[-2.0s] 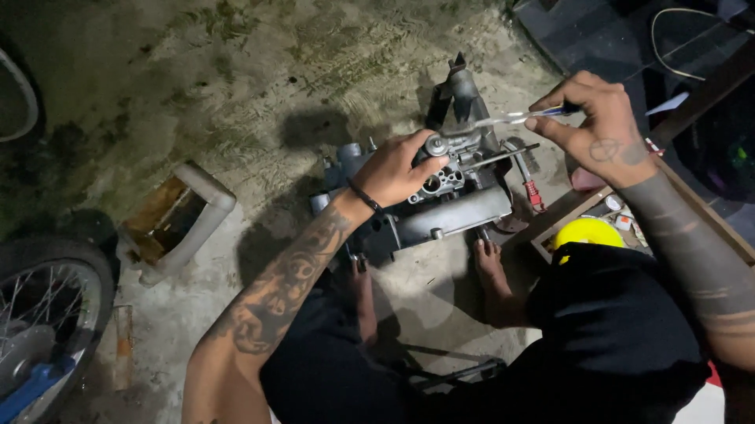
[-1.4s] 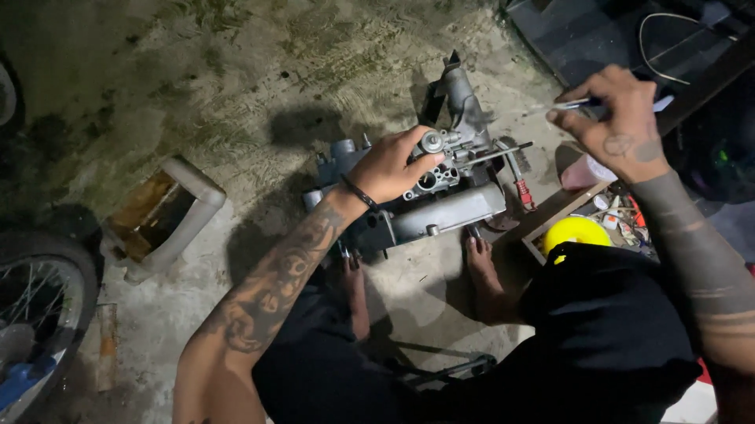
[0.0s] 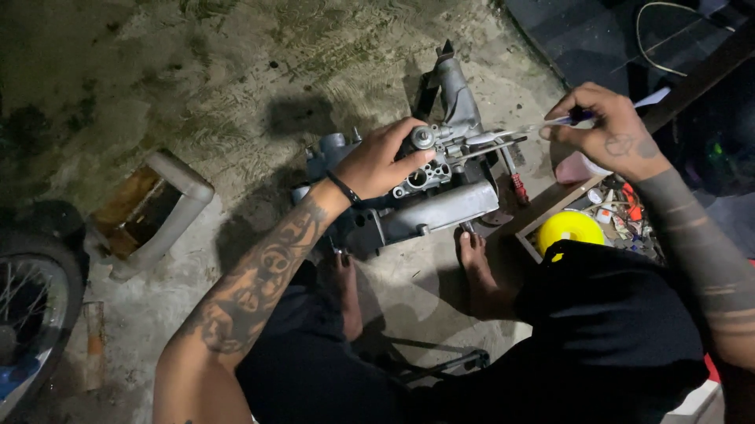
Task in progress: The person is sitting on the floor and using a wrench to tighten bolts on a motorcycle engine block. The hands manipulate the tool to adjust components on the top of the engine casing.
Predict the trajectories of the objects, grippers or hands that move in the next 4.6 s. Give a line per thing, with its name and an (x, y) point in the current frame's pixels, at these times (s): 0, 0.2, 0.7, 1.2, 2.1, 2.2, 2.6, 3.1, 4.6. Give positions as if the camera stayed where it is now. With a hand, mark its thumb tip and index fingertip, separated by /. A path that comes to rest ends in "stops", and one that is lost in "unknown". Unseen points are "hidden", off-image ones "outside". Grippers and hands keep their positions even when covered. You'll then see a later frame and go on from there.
blue-handled cleaning brush: (549, 122) (537, 130) (547, 122) (502, 133) (520, 146) (526, 141) (527, 135) (478, 159) (512, 124)
left hand: (431, 154)/(428, 134) (430, 155)/(427, 133) (426, 159)/(426, 124) (404, 184)/(413, 137) (403, 184)/(403, 135) (401, 184)/(402, 135) (401, 183)/(397, 138) (396, 196)/(386, 148) (388, 187)/(382, 162)
right hand: (542, 137)/(550, 125) (538, 141)/(549, 125) (539, 130)/(545, 116) (501, 146)/(500, 136) (524, 152)/(520, 154) (531, 149)/(523, 145) (533, 135)/(529, 131) (483, 158)/(483, 152) (478, 154)/(495, 141)

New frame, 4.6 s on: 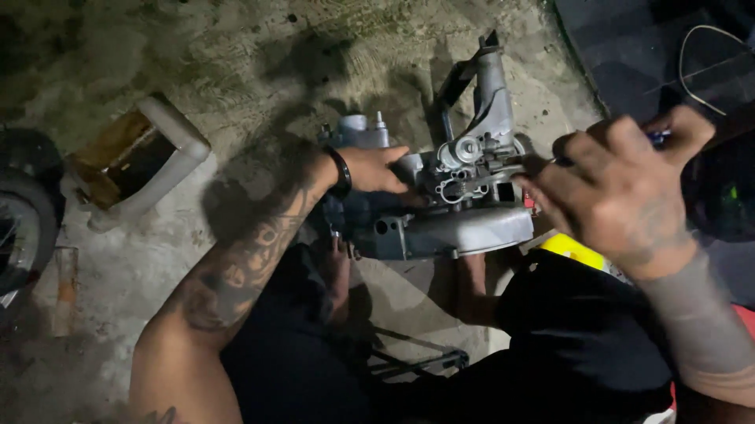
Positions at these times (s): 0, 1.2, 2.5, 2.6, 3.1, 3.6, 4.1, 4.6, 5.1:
blue-handled cleaning brush: (572, 157) (512, 162) (482, 182) (501, 172) (493, 174) (487, 192) (483, 193) (546, 177) (542, 160)
left hand: (411, 190)/(405, 158) (432, 215)/(407, 146) (429, 211)/(406, 146) (429, 214)/(407, 147) (429, 214)/(407, 146) (430, 210)/(408, 146) stops
right hand: (526, 181)/(548, 170) (488, 172)/(493, 180) (482, 190)/(489, 174) (490, 188)/(493, 171) (481, 184)/(490, 165) (474, 201)/(495, 189) (465, 206)/(507, 198) (517, 191)/(537, 181) (517, 151)/(531, 152)

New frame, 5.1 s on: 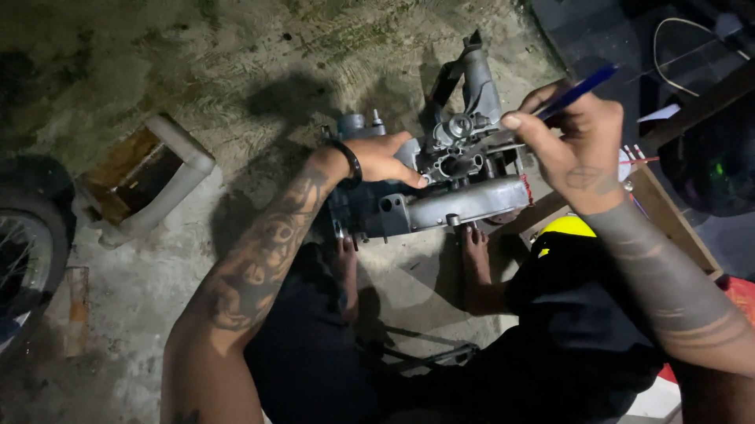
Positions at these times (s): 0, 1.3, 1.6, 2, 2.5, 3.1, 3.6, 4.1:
blue-handled cleaning brush: (528, 120) (485, 137) (493, 133) (474, 153) (500, 127) (548, 121) (538, 138) (547, 126)
left hand: (426, 182)/(408, 136) (427, 182)/(414, 142) (428, 183)/(410, 144) (428, 181)/(416, 144) (432, 188)/(405, 135) (423, 181)/(404, 134) (426, 182)/(407, 141) (426, 182)/(411, 156)
right hand: (505, 113)/(518, 115) (463, 145)/(501, 147) (466, 140)/(502, 145) (454, 176)/(474, 167) (467, 144)/(474, 151) (546, 125)/(526, 123) (550, 139)/(531, 135) (551, 133)/(534, 132)

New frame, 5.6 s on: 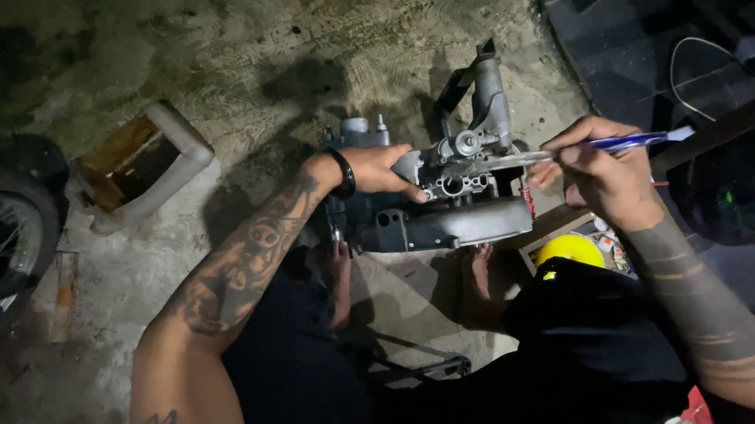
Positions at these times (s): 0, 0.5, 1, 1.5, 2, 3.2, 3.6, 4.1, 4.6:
blue-handled cleaning brush: (557, 153) (556, 154) (572, 150) (582, 156) (575, 148) (571, 144) (572, 149) (571, 153) (594, 145)
left hand: (426, 197)/(409, 147) (424, 198)/(411, 170) (424, 198)/(413, 157) (424, 197)/(408, 143) (425, 198)/(412, 159) (425, 198)/(414, 158) (423, 199)/(408, 176) stops
right hand: (558, 154)/(542, 151) (558, 156)/(542, 157) (578, 155)/(560, 147) (592, 157)/(570, 155) (578, 148)/(559, 145) (577, 147)/(560, 142) (574, 151)/(557, 146) (570, 153)/(555, 149) (599, 151)/(582, 142)

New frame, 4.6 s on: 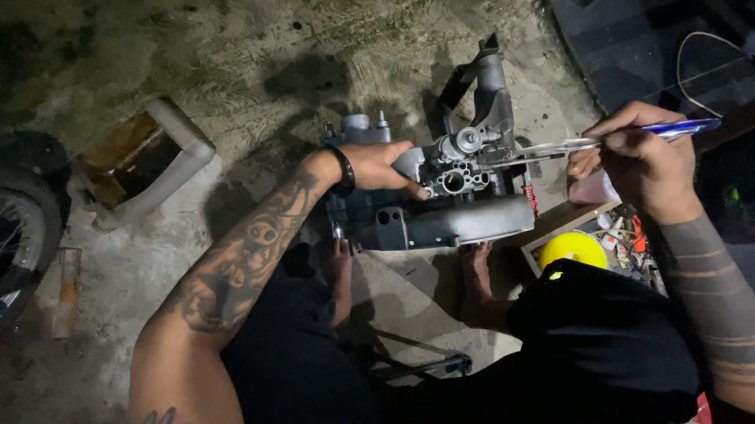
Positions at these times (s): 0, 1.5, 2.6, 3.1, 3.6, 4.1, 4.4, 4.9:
left hand: (427, 196)/(413, 172) (425, 197)/(412, 174) (426, 195)/(414, 171) (425, 194)/(409, 141) (426, 194)/(416, 155) (426, 195)/(412, 142) stops

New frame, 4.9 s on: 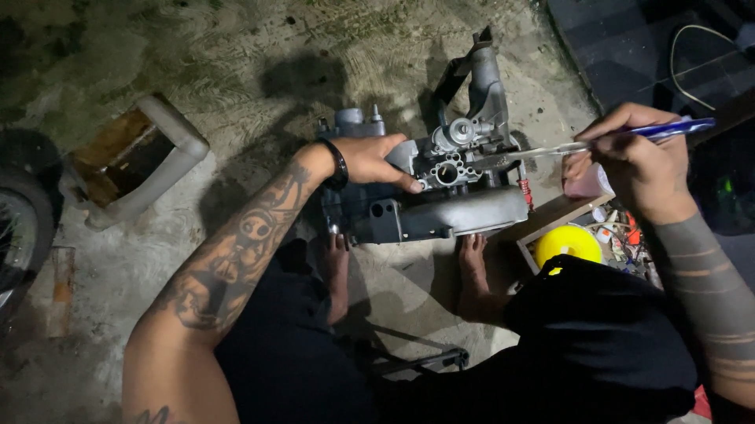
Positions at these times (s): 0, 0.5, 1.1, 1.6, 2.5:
blue-handled cleaning brush: (595, 144) (587, 146) (590, 144) (584, 145) (571, 155)
right hand: (595, 150)/(578, 139) (592, 152)/(576, 140) (594, 146)/(578, 136) (587, 146)/(574, 140) (578, 155)/(563, 144)

